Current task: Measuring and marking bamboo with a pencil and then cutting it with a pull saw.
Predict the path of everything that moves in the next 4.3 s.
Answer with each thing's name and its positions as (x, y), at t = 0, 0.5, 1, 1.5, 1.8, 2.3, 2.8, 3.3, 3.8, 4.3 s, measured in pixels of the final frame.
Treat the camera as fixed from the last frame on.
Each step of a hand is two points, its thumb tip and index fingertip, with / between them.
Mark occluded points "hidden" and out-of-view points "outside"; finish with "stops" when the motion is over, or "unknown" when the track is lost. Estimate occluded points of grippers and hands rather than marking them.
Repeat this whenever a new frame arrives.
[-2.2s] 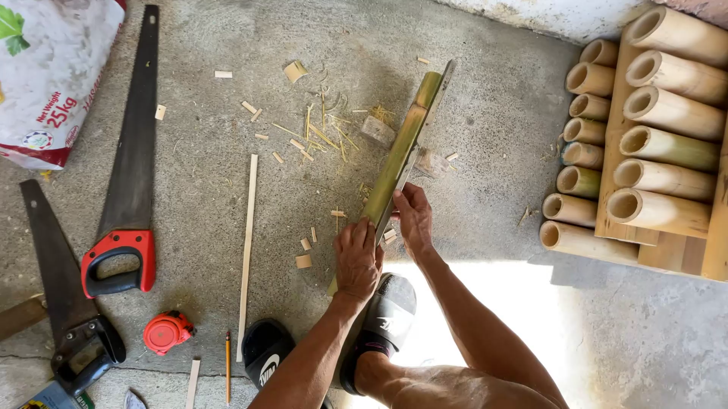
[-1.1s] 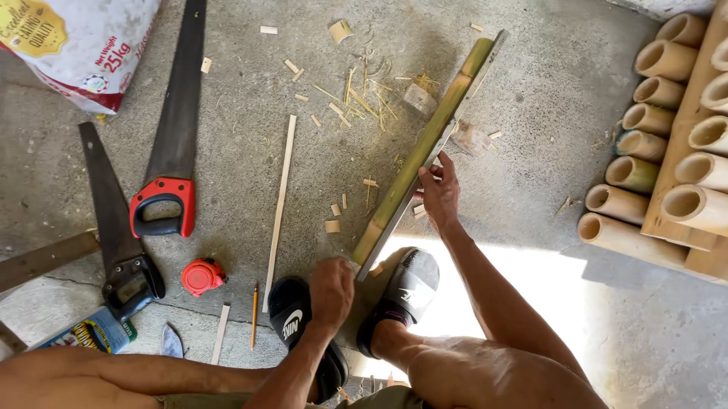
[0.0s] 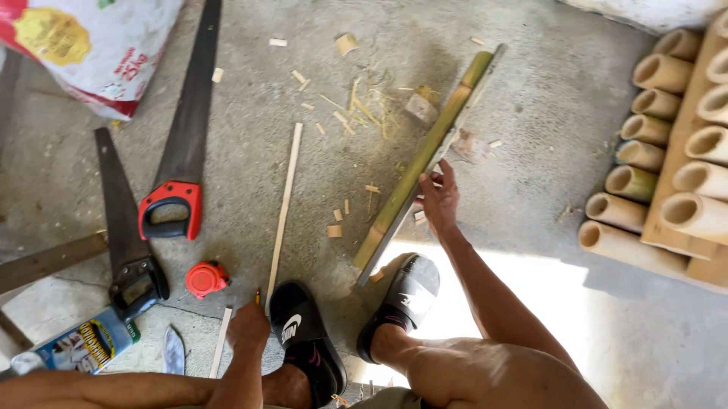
yellow pencil: (258, 300) (279, 243) (426, 106) (483, 69) (482, 75) (485, 73) (461, 110) (399, 207) (387, 244) (381, 262)
left hand: (257, 311)/(255, 313) (282, 253)/(276, 262) (430, 113)/(432, 115) (484, 76)/(487, 78) (480, 79)/(481, 86) (487, 78)/(487, 85) (460, 115)/(461, 123) (399, 213)/(399, 220) (391, 243)/(388, 244) (385, 258)/(384, 259)

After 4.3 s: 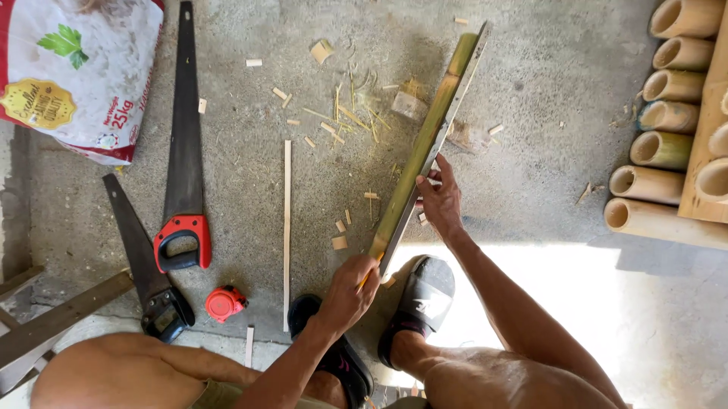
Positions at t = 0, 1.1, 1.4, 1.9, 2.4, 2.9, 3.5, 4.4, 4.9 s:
green bamboo tube: (420, 152) (417, 164) (418, 172) (419, 209) (411, 230) (404, 228) (418, 225) (413, 232) (411, 229)
long metal straightedge: (433, 156) (240, 163) (227, 171) (233, 172) stops
yellow pencil: (365, 277) (237, 249) (221, 256) (272, 254) (271, 252) (354, 214) (419, 225) (409, 223) (406, 220)
long thin bamboo strip: (287, 235) (287, 235) (287, 235) (283, 231) (285, 232) (378, 206) (421, 231) stops
left hand: (378, 268)/(376, 270) (250, 241)/(244, 241) (240, 252)/(227, 248) (290, 256)/(281, 251) (280, 255)/(277, 251) (366, 225)/(370, 218) (421, 238)/(426, 233) (407, 235)/(415, 232) (404, 230)/(411, 228)
right hand: (422, 180)/(438, 154) (388, 188)/(419, 174) (398, 188)/(424, 170) (461, 244)/(455, 218) (448, 255)/(439, 219) (439, 249)/(442, 225) (454, 246)/(457, 233) stops

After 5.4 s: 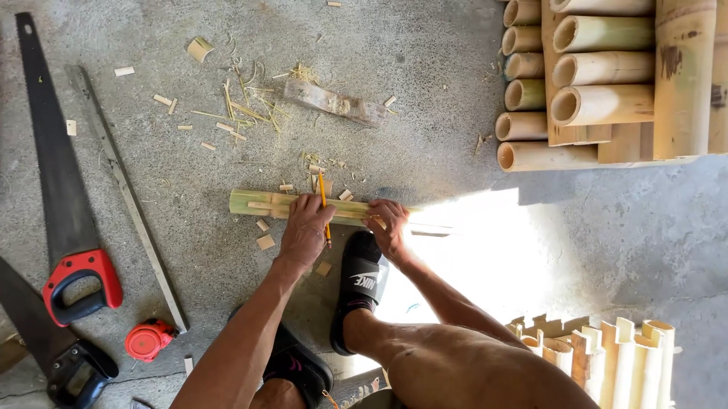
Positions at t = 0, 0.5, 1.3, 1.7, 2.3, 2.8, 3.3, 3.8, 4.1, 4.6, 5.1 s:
green bamboo tube: (332, 211) (331, 213) (325, 214) (327, 213) (327, 213) (327, 213) (325, 214) (327, 215) (313, 214) (349, 220) (351, 215)
yellow pencil: (324, 208) (323, 209) (204, 235) (216, 232) (217, 231) (218, 228) (215, 229) (218, 218) (367, 188) (485, 209) (488, 208)
long thin bamboo strip: (345, 214) (344, 216) (337, 214) (339, 212) (339, 212) (339, 213) (338, 213) (341, 215) (310, 216) (355, 223) (356, 218)
left hand: (327, 218)/(332, 212) (327, 222)/(331, 212) (206, 231)/(207, 221) (220, 227)/(224, 217) (222, 226)/(226, 217) (221, 223)/(229, 215) (217, 224)/(224, 215) (229, 214)/(234, 208) (377, 192)/(379, 196) (464, 217)/(471, 215) (467, 222)/(477, 211)

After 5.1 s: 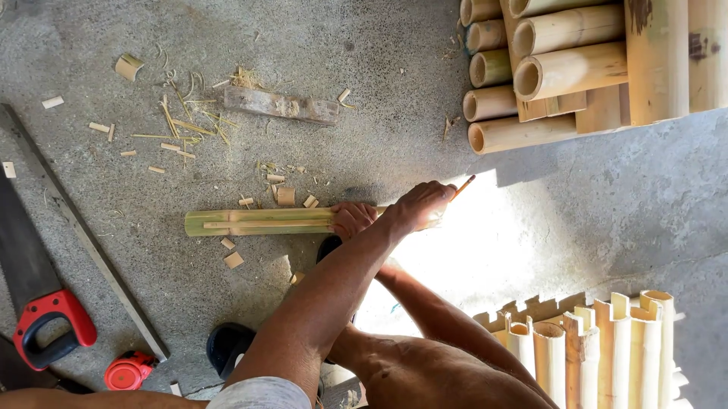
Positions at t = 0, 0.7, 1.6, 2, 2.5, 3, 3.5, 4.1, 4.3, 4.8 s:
green bamboo tube: (307, 222) (300, 222) (337, 223) (349, 235) (337, 240) (338, 245) (338, 247) (339, 245) stops
yellow pencil: (458, 191) (270, 217) (107, 346) (176, 278) (244, 245) (256, 239) (256, 239) (247, 255) (241, 244) (252, 240)
long thin bamboo strip: (318, 222) (310, 207) (104, 274) (145, 289) stops
left hand: (438, 209)/(447, 196) (282, 227)/(282, 217) (133, 335)/(111, 340) (177, 269)/(194, 269) (264, 237)/(267, 235) (279, 238)/(279, 240) (282, 238)/(282, 240) (279, 252)/(280, 254) (271, 239)/(271, 240) (277, 240)/(277, 240)
right hand: (329, 226)/(336, 221) (320, 211)/(322, 199) (376, 239)/(367, 217) (391, 250)/(383, 228) (383, 254)/(374, 232) (374, 254)/(365, 233) (374, 248)/(366, 234) (370, 235)/(364, 222) (372, 252)/(359, 233) (369, 245)/(358, 230)

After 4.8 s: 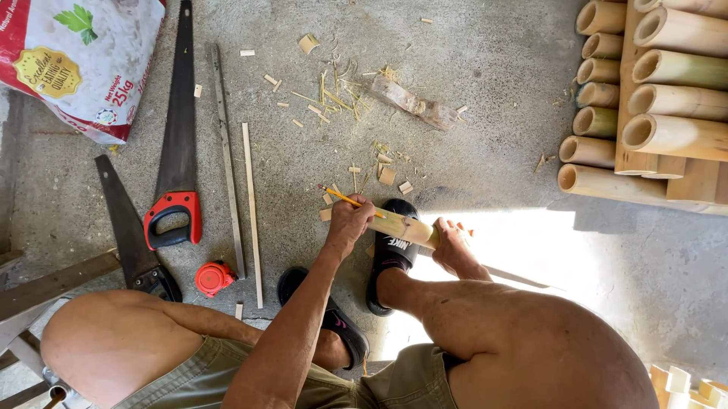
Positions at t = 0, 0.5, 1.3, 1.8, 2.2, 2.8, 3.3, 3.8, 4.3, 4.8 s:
green bamboo tube: (416, 232) (414, 233) (414, 234) (409, 234) (411, 233) (409, 234) (411, 234) (453, 202) (450, 223) (424, 235)
yellow pencil: (354, 202) (346, 202) (336, 216) (343, 206) (340, 224) (346, 213) (344, 215) (321, 230) (361, 219) (358, 229)
left hand: (373, 209)/(373, 209) (370, 207)/(369, 210) (365, 225)/(366, 228) (365, 210)/(365, 212) (362, 225)/(361, 229) (364, 216)/(364, 218) (364, 218)/(362, 220) (342, 230)/(342, 233) (381, 209)/(381, 202) (375, 219)/(375, 214)
right hand: (440, 249)/(434, 232) (437, 252)/(432, 229) (433, 252)/(430, 225) (431, 253)/(428, 233) (429, 249)/(429, 224) (430, 251)/(426, 231) (430, 249)/(427, 230) (470, 224)/(480, 203) (544, 202)/(559, 196) (439, 254)/(442, 224)

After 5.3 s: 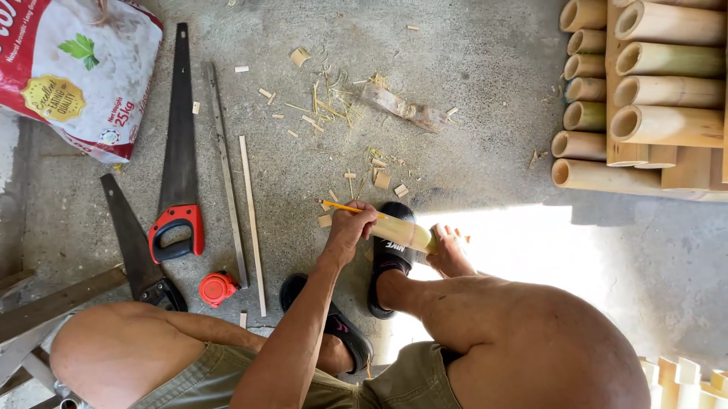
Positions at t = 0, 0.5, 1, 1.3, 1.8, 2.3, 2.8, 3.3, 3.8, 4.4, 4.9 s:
yellow pencil: (349, 208) (352, 207) (352, 212) (347, 207) (351, 213) (351, 212) (349, 209) (351, 225) (350, 216) (351, 216) (345, 226)
left hand: (375, 213)/(373, 212) (375, 212)/(373, 213) (373, 221)/(372, 222) (372, 212)/(371, 217) (374, 218)/(373, 221) (374, 216)/(373, 218) (373, 212)/(372, 217) (373, 229)/(372, 231) (372, 217)/(370, 221) (373, 219)/(371, 221) (369, 229)/(367, 230)

